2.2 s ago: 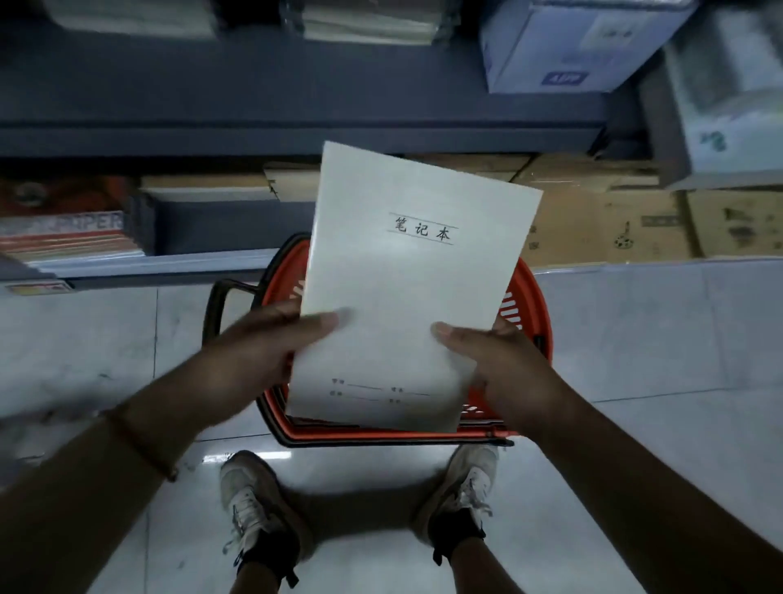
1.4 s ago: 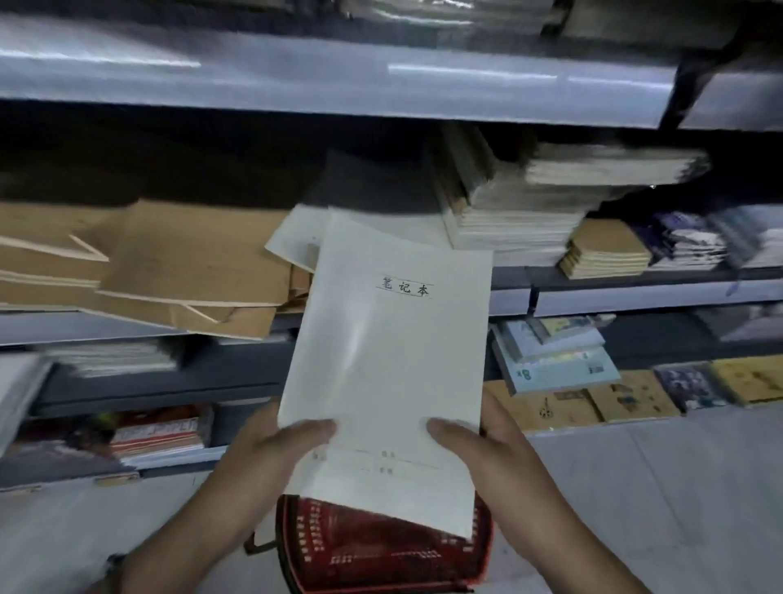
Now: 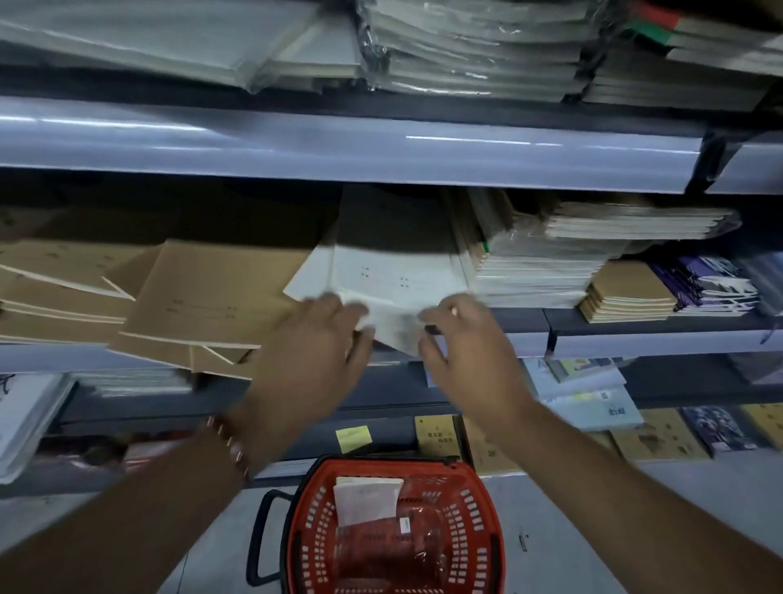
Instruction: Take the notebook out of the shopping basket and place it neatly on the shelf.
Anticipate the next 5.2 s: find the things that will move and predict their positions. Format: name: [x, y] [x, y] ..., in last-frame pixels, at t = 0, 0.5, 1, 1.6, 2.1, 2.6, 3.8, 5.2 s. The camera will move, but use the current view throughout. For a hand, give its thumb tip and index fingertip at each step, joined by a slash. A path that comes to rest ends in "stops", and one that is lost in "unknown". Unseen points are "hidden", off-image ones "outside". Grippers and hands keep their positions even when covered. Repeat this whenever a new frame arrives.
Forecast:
white notebook titled 笔记本: [394, 255] [411, 262] [411, 262] [411, 262] [411, 262] [411, 262] [411, 262] hidden
white English exercise notebook: [367, 501] [367, 501] [367, 501] [363, 499] [367, 504] [356, 518] [399, 477] [401, 278]
left hand: [367, 328]/[362, 314] outside [338, 509]/[332, 480] [346, 513]/[336, 478] [350, 503]/[349, 504] [332, 505]/[339, 502] [374, 526]/[386, 504] [360, 315]/[360, 309]

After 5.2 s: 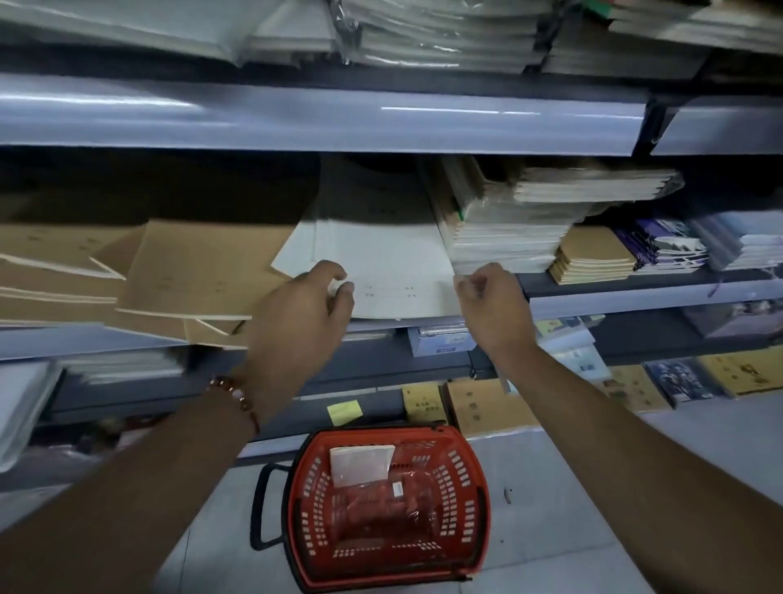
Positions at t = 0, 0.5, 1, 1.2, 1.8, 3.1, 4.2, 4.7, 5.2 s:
white English exercise notebook: [383, 251] [407, 252] [407, 252] [407, 252] [407, 252] [407, 252] hidden hidden hidden
white English exercise notebook: [361, 465] [361, 465] [361, 465] [361, 465] [365, 480] [348, 539] [373, 236] [312, 208] [312, 208]
left hand: [346, 281]/[346, 276] outside [340, 480]/[337, 455] [343, 480]/[338, 450] [349, 488]/[353, 482] [355, 571]/[364, 517] [270, 234]/[256, 217] [342, 490]/[344, 491] [341, 473]/[336, 455]

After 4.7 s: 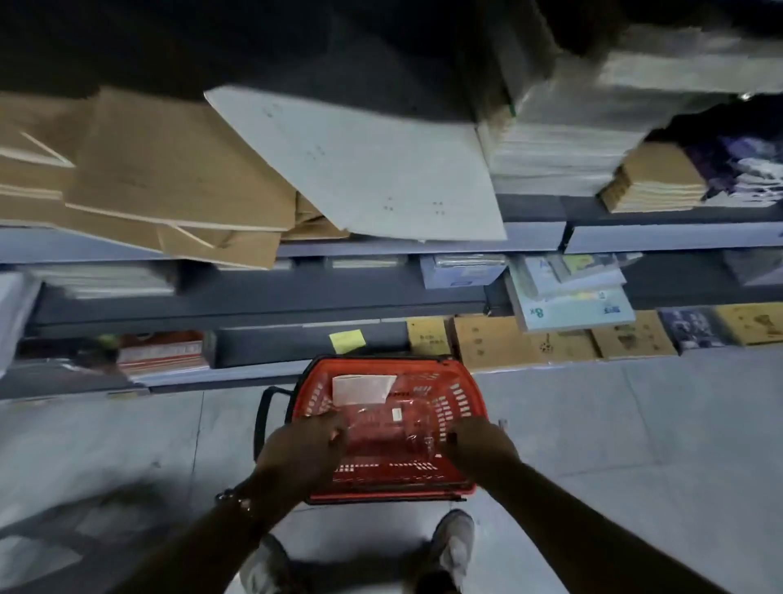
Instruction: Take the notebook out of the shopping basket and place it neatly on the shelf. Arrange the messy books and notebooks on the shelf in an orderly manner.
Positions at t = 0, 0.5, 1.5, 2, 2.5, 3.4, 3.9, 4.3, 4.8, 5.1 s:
white notebook titled 笔记本: [362, 389] [362, 389] [369, 414] [390, 407] [506, 412] [484, 199] [437, 164] [433, 159] [477, 137] hidden
left hand: [348, 424]/[349, 424] [343, 400]/[338, 383] [339, 416]/[341, 418] [344, 406]/[349, 395] [458, 510]/[453, 480] [443, 249]/[425, 244] [391, 221]/[377, 166] [384, 215]/[379, 198] [434, 196]/[397, 134] unknown
right hand: [435, 436]/[437, 441] [397, 432]/[397, 439] [390, 418]/[393, 407] [416, 412]/[413, 393] [546, 381]/[530, 352] [539, 255]/[525, 210] [507, 206]/[510, 177] [492, 232]/[492, 183] [519, 244]/[520, 187] [673, 70]/outside

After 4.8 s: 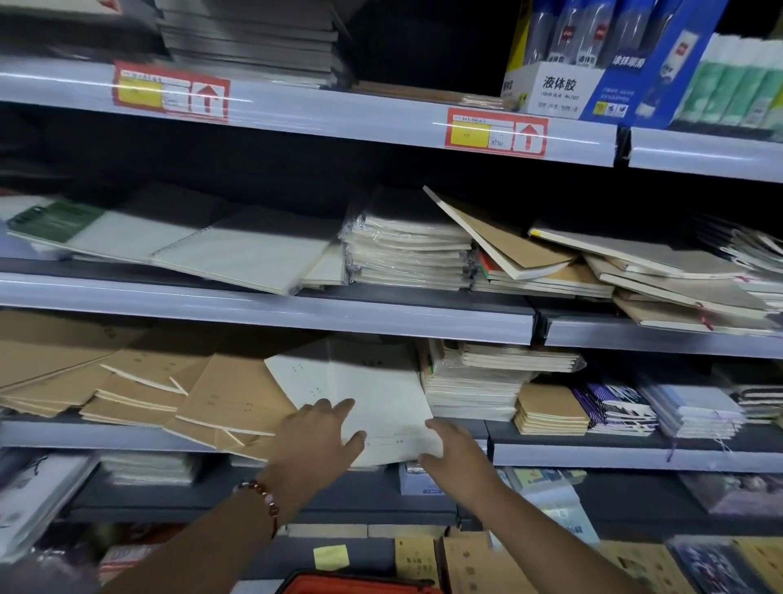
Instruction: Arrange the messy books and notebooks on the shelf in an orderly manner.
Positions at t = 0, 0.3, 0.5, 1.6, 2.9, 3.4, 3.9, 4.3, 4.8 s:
white notebook titled 笔记本: [379, 400] [345, 398] [345, 398] hidden hidden hidden hidden hidden hidden
stack of thin blue-gray notebooks: [55, 31] [55, 31] [55, 31] [55, 31] outside outside outside outside outside
left hand: [365, 425]/[354, 391] [272, 402]/[256, 320] [81, 293]/[87, 182] outside outside outside outside outside outside
right hand: [421, 455]/[427, 418] [397, 402]/[388, 347] [291, 298]/[281, 231] outside outside outside outside outside outside

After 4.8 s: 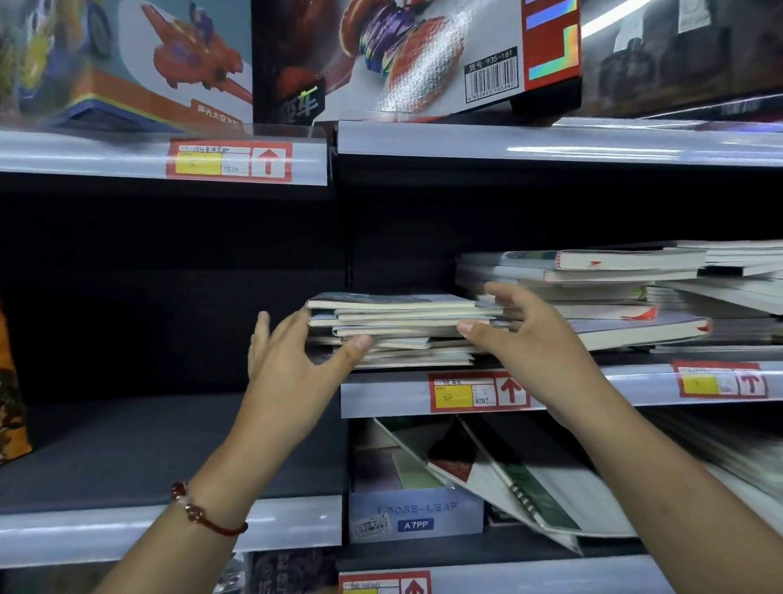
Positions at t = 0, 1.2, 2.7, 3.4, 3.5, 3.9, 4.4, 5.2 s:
left hand: [367, 336]/[327, 303] [344, 322]/[325, 285] [381, 355]/[308, 284] [362, 359]/[320, 307] [361, 355]/[320, 310] [366, 350]/[325, 305] [394, 340]/[336, 294] [359, 356]/[365, 318]
right hand: [461, 317]/[486, 274] [468, 325]/[485, 281] [469, 306]/[463, 289] [499, 368]/[505, 338] [489, 365]/[494, 345] [494, 363]/[489, 333] [464, 343]/[476, 322] [439, 326]/[477, 350]

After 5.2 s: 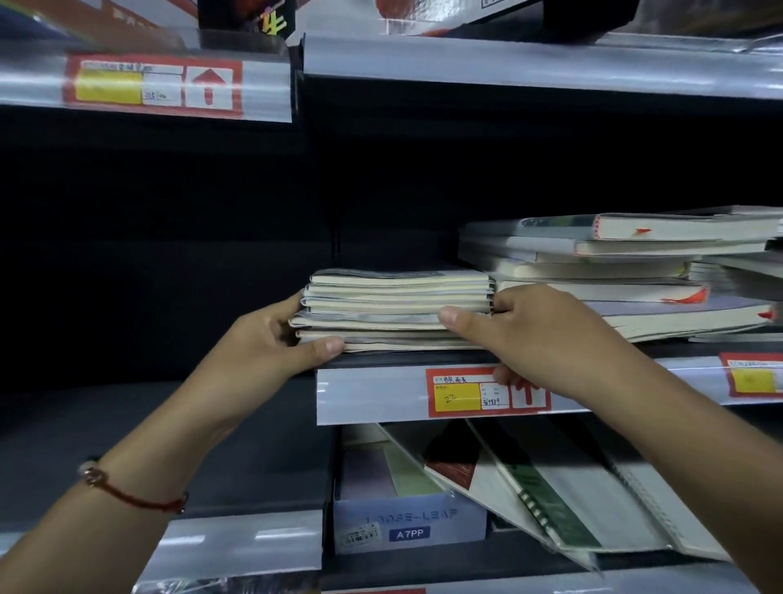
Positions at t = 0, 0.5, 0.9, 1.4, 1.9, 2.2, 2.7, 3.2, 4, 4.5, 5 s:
left hand: [342, 348]/[350, 301] [351, 337]/[319, 277] [354, 316]/[355, 292] [348, 351]/[357, 306] [355, 335]/[357, 297] [370, 310]/[328, 264] [381, 299]/[350, 266] [364, 320]/[352, 283] [332, 257]/[337, 266] [337, 288]/[336, 269] [359, 346]/[360, 305]
right hand: [441, 312]/[487, 340] [455, 309]/[490, 317] [448, 305]/[496, 311] [444, 333]/[498, 306] [433, 334]/[437, 270] [418, 305]/[419, 258] [431, 297]/[406, 262] [502, 322]/[495, 307] [458, 321]/[475, 266] [436, 253]/[469, 271] [447, 220]/[470, 267]

